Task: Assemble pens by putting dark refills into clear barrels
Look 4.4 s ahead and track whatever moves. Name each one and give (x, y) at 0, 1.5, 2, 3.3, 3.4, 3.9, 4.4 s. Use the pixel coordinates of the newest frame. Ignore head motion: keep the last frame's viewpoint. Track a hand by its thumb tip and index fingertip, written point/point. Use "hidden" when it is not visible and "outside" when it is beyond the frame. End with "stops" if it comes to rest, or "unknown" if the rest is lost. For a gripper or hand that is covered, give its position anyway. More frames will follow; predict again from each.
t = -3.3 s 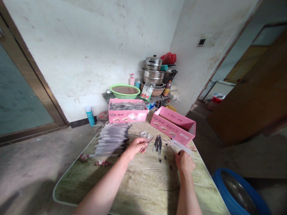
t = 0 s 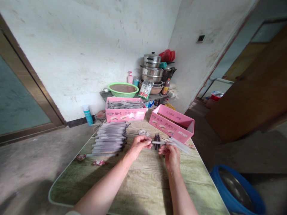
clear pen barrel: (159, 143) (159, 143) (159, 144) (167, 147) (166, 147) (160, 145) (152, 148)
left hand: (151, 142)/(151, 141) (153, 143)/(150, 145) (154, 143)/(151, 144) (142, 139)/(147, 133) (143, 139)/(148, 134) (145, 141)/(148, 139) (143, 133)/(142, 133)
right hand: (166, 143)/(166, 145) (166, 143)/(165, 146) (166, 143)/(165, 146) (169, 143)/(168, 144) (166, 143)/(165, 143) (160, 144)/(158, 145) (154, 148)/(152, 148)

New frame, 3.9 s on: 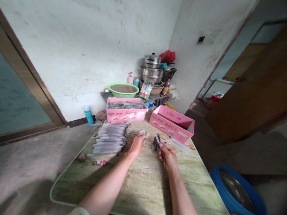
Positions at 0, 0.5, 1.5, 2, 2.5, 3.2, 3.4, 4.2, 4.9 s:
clear pen barrel: (160, 146) (152, 148) (153, 148) (154, 147) (111, 124) (117, 124) hidden hidden hidden
clear pen barrel: hidden hidden hidden hidden hidden hidden hidden (171, 146) (178, 148)
left hand: (145, 141)/(148, 140) (144, 134)/(142, 133) (150, 139)/(147, 140) (150, 137)/(148, 135) (105, 125)/(103, 123) (115, 126)/(115, 120) (135, 132)/(138, 129) (149, 148)/(149, 150) (148, 148)/(149, 149)
right hand: (161, 144)/(158, 145) (154, 148)/(152, 148) (155, 148)/(155, 153) (156, 146)/(154, 151) (177, 143)/(173, 145) (177, 150)/(178, 150) (176, 151)/(177, 152) (172, 144)/(171, 147) (180, 145)/(180, 147)

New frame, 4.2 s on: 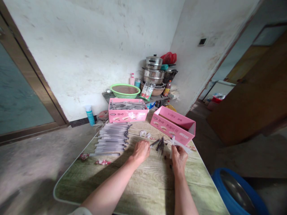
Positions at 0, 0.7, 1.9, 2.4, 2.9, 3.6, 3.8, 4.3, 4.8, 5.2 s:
clear pen barrel: (172, 148) (180, 149) (179, 149) (175, 147) (166, 146) stops
small black pen tip: (165, 157) (165, 157) hidden hidden (158, 147) (157, 147) (157, 147) hidden hidden hidden
left hand: (150, 149)/(150, 150) (150, 149)/(150, 150) (162, 159)/(169, 156) (162, 162)/(164, 165) (159, 149)/(158, 146) (160, 149)/(157, 146) (159, 149)/(157, 147) (160, 147)/(156, 147) (158, 143)/(156, 149) (158, 144)/(156, 147)
right hand: (173, 145)/(172, 148) (181, 146)/(181, 148) (180, 148)/(180, 148) (177, 147)/(178, 148) (172, 145)/(173, 147) (169, 145)/(169, 146) stops

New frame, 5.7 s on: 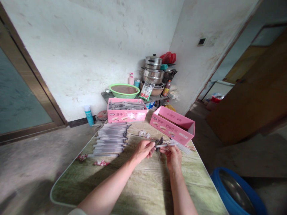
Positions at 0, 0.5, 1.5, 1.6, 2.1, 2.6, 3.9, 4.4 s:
clear pen barrel: (164, 146) (163, 146) (166, 147) (167, 148) (165, 149) (160, 147) (155, 148) (153, 144)
small clear pen cap: hidden hidden hidden hidden (139, 136) (145, 136) (150, 141) (145, 136)
left hand: (157, 144)/(155, 149) (158, 147)/(155, 149) (147, 140)/(150, 137) (142, 138)/(146, 133) (139, 140)/(141, 140) (147, 136)/(147, 136) (152, 139)/(154, 139) (143, 132)/(144, 130)
right hand: (168, 145)/(169, 146) (168, 145)/(169, 146) (168, 145)/(169, 147) (168, 145)/(169, 148) (166, 146)/(165, 147) (161, 147)/(158, 147) (158, 148)/(156, 153) (160, 145)/(157, 149)

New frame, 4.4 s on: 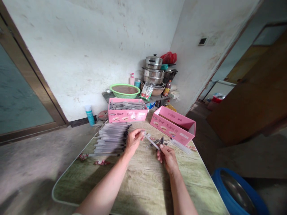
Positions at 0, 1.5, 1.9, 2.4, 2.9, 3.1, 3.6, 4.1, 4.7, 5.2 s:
clear pen barrel: hidden (172, 148) (172, 146) (176, 144) (175, 145) (175, 146) (176, 145) (175, 145) (174, 145) (165, 145)
left hand: (143, 132)/(144, 130) (149, 147)/(151, 146) (148, 148)/(148, 149) (145, 147)/(147, 149) (145, 145)/(148, 146) (146, 144)/(148, 145) (148, 146)/(150, 147) (148, 146)/(150, 147) (148, 146)/(151, 147) (153, 148)/(158, 144)
right hand: (161, 145)/(158, 149) (175, 152)/(174, 150) (173, 147)/(172, 145) (177, 145)/(174, 148) unknown

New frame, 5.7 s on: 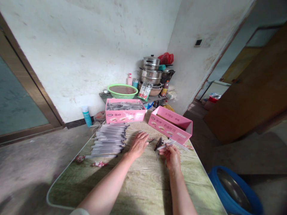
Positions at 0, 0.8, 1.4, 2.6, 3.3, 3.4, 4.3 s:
left hand: (147, 143)/(150, 136) (142, 144)/(144, 144) (147, 144)/(148, 143) (150, 145)/(150, 144) (151, 149)/(156, 149) (154, 152)/(159, 154) (152, 147)/(152, 144)
right hand: (166, 144)/(166, 146) (164, 144)/(164, 147) (164, 144)/(165, 145) (165, 144)/(165, 145) (171, 144)/(172, 145) (171, 145)/(172, 145) (167, 144)/(169, 145)

